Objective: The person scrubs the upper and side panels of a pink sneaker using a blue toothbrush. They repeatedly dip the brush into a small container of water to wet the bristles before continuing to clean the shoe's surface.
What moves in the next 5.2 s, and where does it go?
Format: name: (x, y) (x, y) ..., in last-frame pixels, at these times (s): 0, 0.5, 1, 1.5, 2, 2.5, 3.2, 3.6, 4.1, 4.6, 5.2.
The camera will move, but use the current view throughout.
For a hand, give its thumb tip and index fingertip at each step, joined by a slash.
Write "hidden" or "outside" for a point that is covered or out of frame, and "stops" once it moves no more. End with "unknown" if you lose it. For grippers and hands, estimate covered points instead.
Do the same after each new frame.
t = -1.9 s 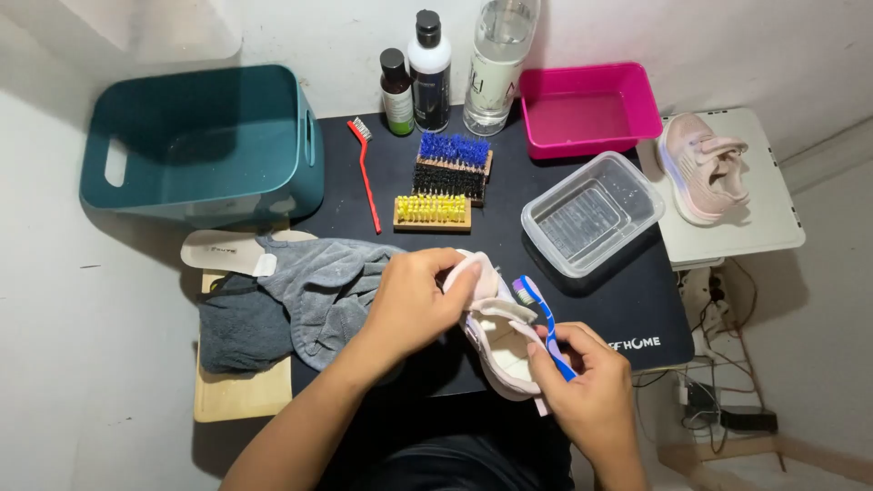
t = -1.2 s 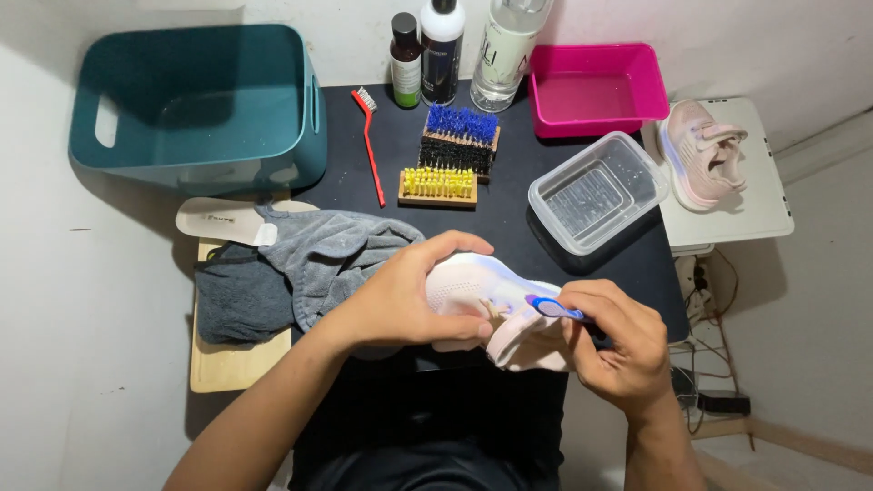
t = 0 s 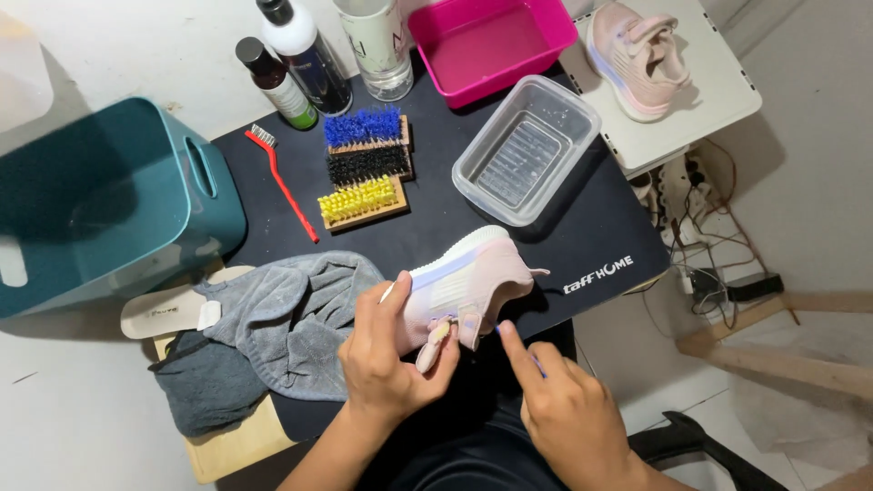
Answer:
pink sneaker: (453, 291) (465, 297) (467, 295) (470, 299) (471, 300) (472, 303) (461, 295) (465, 295) stops
blue toothbrush: (535, 360) (548, 335) (543, 317) (520, 317) (545, 316) (538, 321) (515, 324) (544, 316) (516, 337) (527, 329) (529, 329)
left hand: (450, 327)/(404, 277) (462, 335)/(413, 287) (457, 337)/(416, 279) (455, 337)/(420, 284) (457, 337)/(420, 286) (458, 339)/(422, 289) (454, 333)/(413, 278) stops
right hand: (543, 385)/(505, 327) (551, 349)/(524, 311) (567, 332)/(556, 317) (561, 335)/(547, 335) (581, 343)/(568, 355) (549, 327)/(559, 352) (538, 351)/(525, 326) (548, 322)/(560, 323) (524, 344)/(531, 355) (545, 328)/(546, 367) (548, 330)/(544, 361)

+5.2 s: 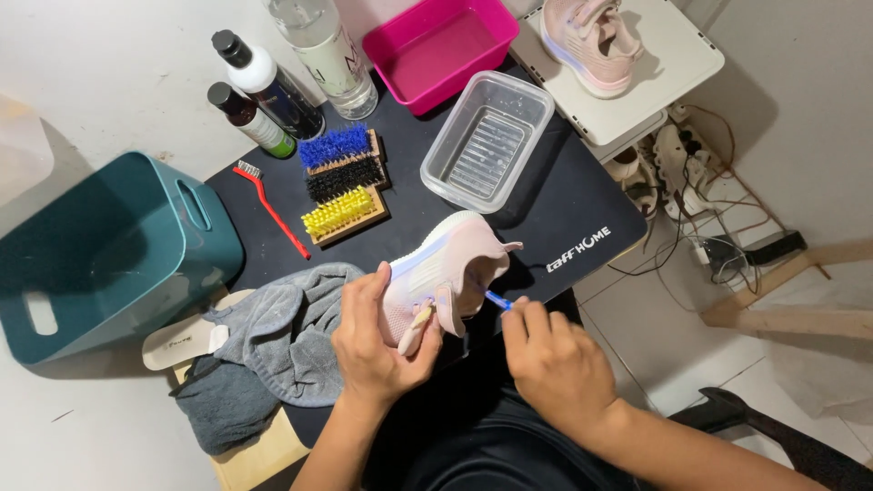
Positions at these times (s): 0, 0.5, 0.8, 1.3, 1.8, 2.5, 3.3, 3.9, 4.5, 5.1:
blue toothbrush: (506, 304) (519, 289) (517, 287) (504, 311) (509, 298) (511, 290) (510, 286) (515, 287) (531, 278) (511, 290)
right hand: (523, 302)/(524, 333) (524, 294)/(536, 294) (524, 293)/(533, 295) (518, 318)/(521, 322) (514, 302)/(527, 315) (530, 294)/(532, 302) (543, 293)/(523, 284) (553, 291)/(542, 294) (543, 284)/(568, 291) (520, 294)/(539, 305)

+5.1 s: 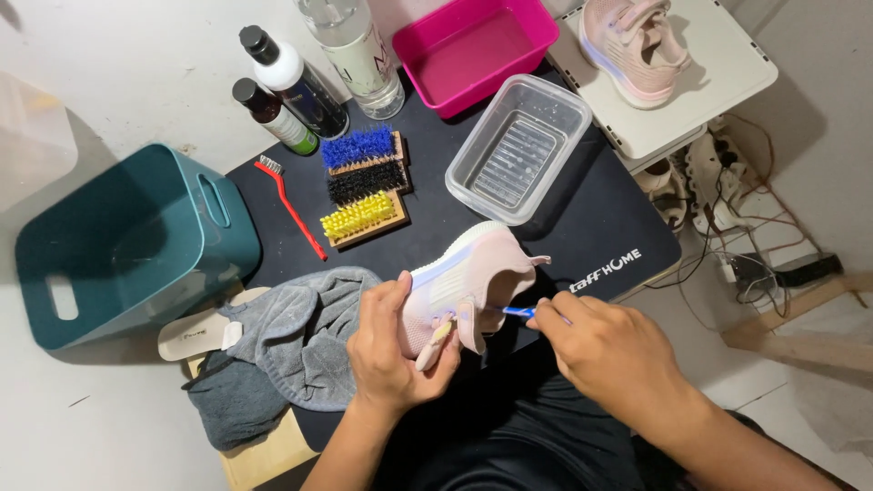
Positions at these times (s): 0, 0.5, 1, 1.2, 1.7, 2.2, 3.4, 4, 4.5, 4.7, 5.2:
pink sneaker: (458, 291) (458, 292) (456, 293) (458, 295) (457, 316) (451, 338) (457, 304) (459, 299) (462, 300) (462, 303) (457, 297)
blue toothbrush: (529, 314) (527, 331) (548, 312) (528, 331) (518, 345) (540, 369) (539, 347) (540, 336) (549, 335) (544, 386) (561, 386)
left hand: (453, 333)/(403, 278) (453, 336)/(403, 281) (452, 336)/(402, 281) (454, 338)/(404, 285) (452, 352)/(403, 300) (450, 372)/(395, 317) (456, 339)/(401, 286) (455, 338)/(400, 285) (457, 338)/(408, 287) (458, 339)/(407, 285) (452, 333)/(399, 281)
right hand: (538, 319)/(558, 332) (531, 336)/(544, 350) (545, 317)/(562, 318) (528, 339)/(552, 359) (521, 355)/(534, 369) (539, 378)/(564, 394) (535, 353)/(548, 350) (536, 346)/(553, 353) (545, 341)/(559, 347) (543, 392)/(561, 408) (566, 398)/(578, 409)

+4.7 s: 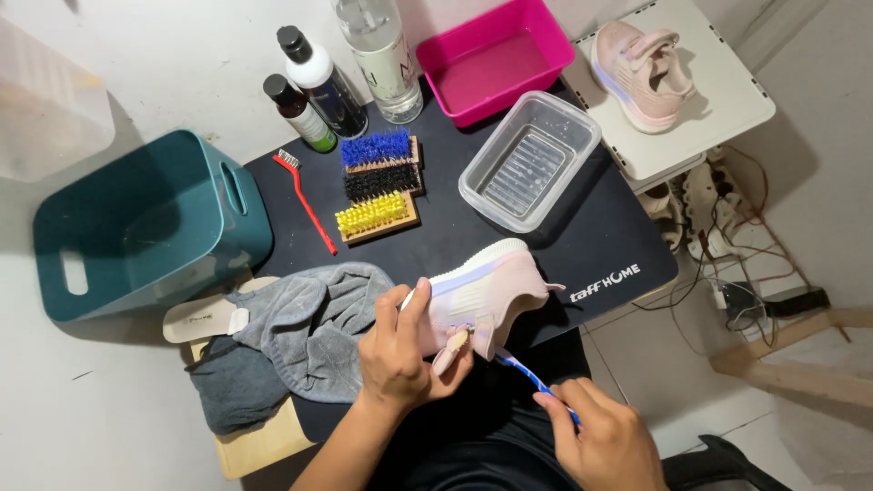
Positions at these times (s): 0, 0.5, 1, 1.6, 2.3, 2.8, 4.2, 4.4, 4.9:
blue toothbrush: (546, 390) (562, 391) (553, 399) (567, 356) (541, 357) (540, 375) (540, 390) (564, 349) (564, 329)
right hand: (545, 396)/(562, 413) (567, 403)/(577, 415) (559, 409)/(570, 422) (570, 362)/(579, 375) (542, 371)/(549, 358) (542, 390)/(561, 403) (547, 399)/(564, 408) (565, 351)/(572, 352) (567, 330)/(579, 338)

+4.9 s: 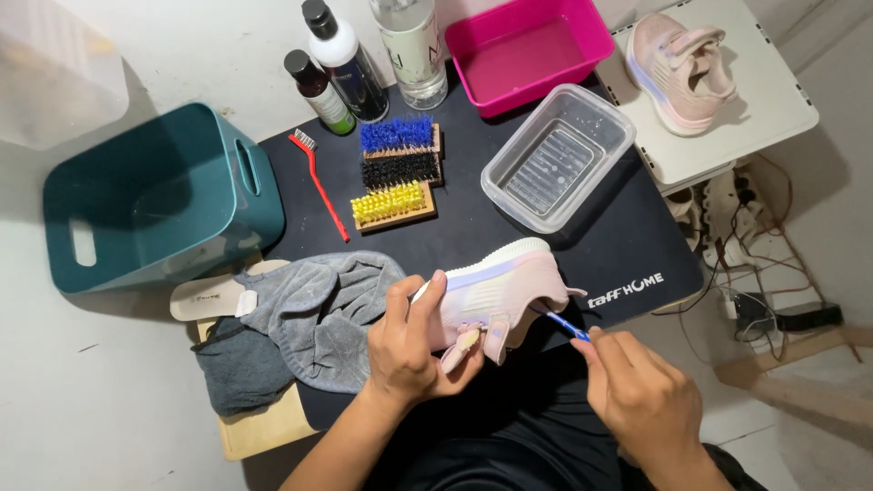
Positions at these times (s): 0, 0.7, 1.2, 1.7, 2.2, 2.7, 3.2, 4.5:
blue toothbrush: (582, 336) (576, 368) (569, 375) (580, 365) (589, 338) (576, 339) (558, 376) (578, 367)
right hand: (585, 336)/(598, 346) (581, 378)/(590, 386) (578, 381)/(584, 392) (583, 370)/(592, 371) (589, 339)/(602, 343) (578, 344)/(589, 344) (557, 388)/(587, 409) (579, 374)/(586, 373)

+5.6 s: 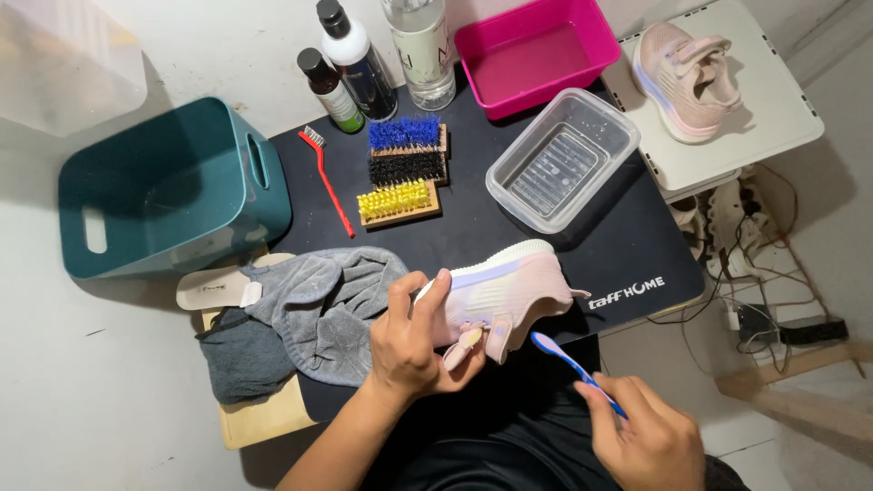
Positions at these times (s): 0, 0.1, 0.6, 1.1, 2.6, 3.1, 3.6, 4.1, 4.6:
pink sneaker: (495, 299) (496, 299) (494, 298) (484, 291) (464, 286) (470, 280) (461, 277) (475, 285) (457, 273)
blue toothbrush: (587, 378) (560, 366) (588, 377) (596, 397) (590, 348) (563, 278) (557, 272) (556, 290) (548, 288)
left hand: (480, 333)/(441, 275) (481, 335)/(444, 275) (481, 332)/(443, 276) (472, 323)/(434, 265) (473, 294)/(480, 269) (459, 255)/(473, 251) (458, 243)/(468, 242) (445, 305)/(451, 247) (417, 306)/(424, 245)
right hand: (583, 383)/(595, 389) (555, 368)/(565, 372) (584, 382)/(597, 390) (592, 406)/(604, 425) (583, 362)/(569, 367) (530, 268)/(549, 254) (537, 262)/(542, 255) (522, 289)/(530, 255) (505, 295)/(540, 249)

